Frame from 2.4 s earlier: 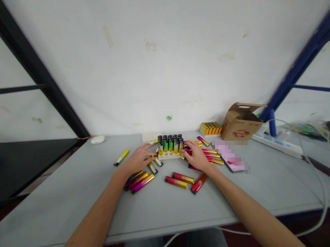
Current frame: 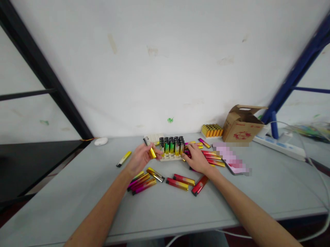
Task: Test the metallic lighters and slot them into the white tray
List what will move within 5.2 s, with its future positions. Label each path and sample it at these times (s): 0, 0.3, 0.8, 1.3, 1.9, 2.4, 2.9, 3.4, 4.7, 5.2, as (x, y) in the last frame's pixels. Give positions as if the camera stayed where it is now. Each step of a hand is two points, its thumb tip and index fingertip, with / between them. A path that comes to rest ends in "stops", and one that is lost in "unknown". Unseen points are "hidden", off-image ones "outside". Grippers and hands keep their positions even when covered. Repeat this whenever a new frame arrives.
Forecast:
silver and gold lighter: (150, 147) (145, 146) (152, 150) (150, 150) (149, 148) (148, 150) (152, 147) (167, 161) (168, 153) (167, 149)
left hand: (153, 145)/(155, 148) (149, 139)/(152, 140) (149, 139)/(155, 151) (152, 143)/(152, 154) (151, 144)/(151, 150) (149, 142)/(153, 149) (156, 145)/(157, 143) (174, 161)/(175, 162) (161, 157)/(158, 142) (162, 163)/(161, 153)
right hand: (183, 154)/(183, 149) (184, 153)/(183, 149) (184, 150)/(183, 151) (184, 150)/(184, 151) (184, 150)/(184, 151) (184, 150)/(183, 151) (194, 142)/(189, 139) (175, 157)/(173, 155) (170, 152)/(168, 149) (171, 148)/(168, 145)

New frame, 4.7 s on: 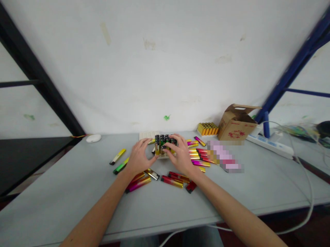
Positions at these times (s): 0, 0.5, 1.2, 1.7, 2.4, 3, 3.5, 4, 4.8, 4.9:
left hand: (157, 155)/(153, 139) (157, 160)/(156, 151) stops
right hand: (166, 149)/(163, 146) (166, 145)/(163, 142) (190, 140)/(188, 138) (185, 142)/(184, 140) (182, 144)/(180, 143) (181, 146)/(179, 145) stops

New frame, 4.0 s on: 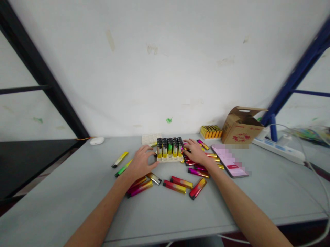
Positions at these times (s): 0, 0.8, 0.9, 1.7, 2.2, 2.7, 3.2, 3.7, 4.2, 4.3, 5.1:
green and gold lighter: hidden hidden hidden hidden (186, 146) (193, 138) (198, 139) (197, 139) (195, 140) (194, 140) (188, 151)
right hand: (183, 150)/(182, 149) (183, 149)/(182, 148) (183, 149)/(183, 148) (182, 149)/(182, 148) (185, 148)/(184, 147) (191, 136)/(191, 136) (194, 138)/(190, 134) (198, 131)/(193, 136) (193, 139)/(190, 139) (192, 141)/(189, 138) (202, 137)/(198, 137)

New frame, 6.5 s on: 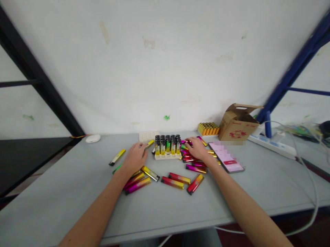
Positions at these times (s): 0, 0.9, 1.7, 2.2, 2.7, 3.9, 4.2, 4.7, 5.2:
silver and gold lighter: (149, 144) (144, 142) (168, 149) (189, 141) (189, 143) (181, 144) (181, 144) (172, 145) (170, 149)
left hand: (147, 150)/(149, 145) (143, 139)/(143, 136) (157, 155)/(160, 144) (144, 146)/(151, 144) (147, 146)/(151, 145) (147, 147)/(152, 143) (151, 146)/(151, 142) (158, 152)/(158, 140) (157, 153)/(153, 140)
right hand: (186, 143)/(185, 142) (191, 135)/(187, 133) (167, 156)/(166, 153) (191, 131)/(188, 146) (188, 137)/(191, 149) (185, 139)/(178, 141) (183, 137)/(178, 141) (176, 145)/(175, 139) (171, 152)/(168, 147)

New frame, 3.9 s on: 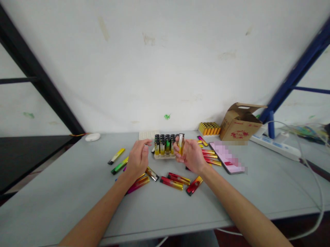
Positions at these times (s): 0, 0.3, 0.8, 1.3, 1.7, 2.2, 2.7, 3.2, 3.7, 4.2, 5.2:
silver and gold lighter: (181, 144) (181, 144) (171, 145) (169, 149) stops
silver and gold lighter: (117, 156) (117, 156) (117, 156) (117, 156) (117, 156) (117, 156) (117, 156) (121, 152) (125, 149) (150, 145) (165, 150)
left hand: (146, 146)/(152, 143) (150, 145)/(151, 141) (158, 152)/(157, 140) (157, 152)/(153, 139) (158, 154)/(155, 141) (158, 153)/(154, 146) (148, 147)/(146, 144) (140, 147)/(137, 142) (124, 150)/(127, 144) (151, 144)/(144, 129) (161, 152)/(160, 141)
right hand: (184, 139)/(178, 141) (183, 137)/(177, 141) (175, 144)/(174, 139) (170, 151)/(167, 147) (174, 147)/(168, 141) (177, 146)/(171, 141) (176, 147)/(173, 139) (176, 146)/(173, 139) (176, 146)/(173, 139) (173, 150)/(169, 138) (168, 158)/(166, 155)

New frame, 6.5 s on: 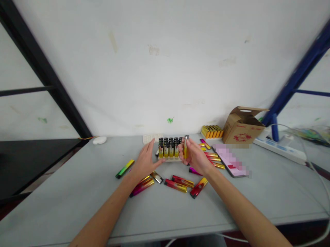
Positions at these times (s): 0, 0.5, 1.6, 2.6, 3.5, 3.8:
silver and gold lighter: (186, 148) (194, 142) (191, 145) (183, 149) stops
left hand: (163, 159)/(155, 139) (161, 160)/(154, 143) (164, 161)/(159, 147) (163, 161)/(159, 148) stops
right hand: (186, 141)/(183, 143) (196, 134)/(194, 146) (189, 140)/(191, 150) (185, 150)/(183, 145) (194, 139)/(192, 139) (183, 163)/(183, 145)

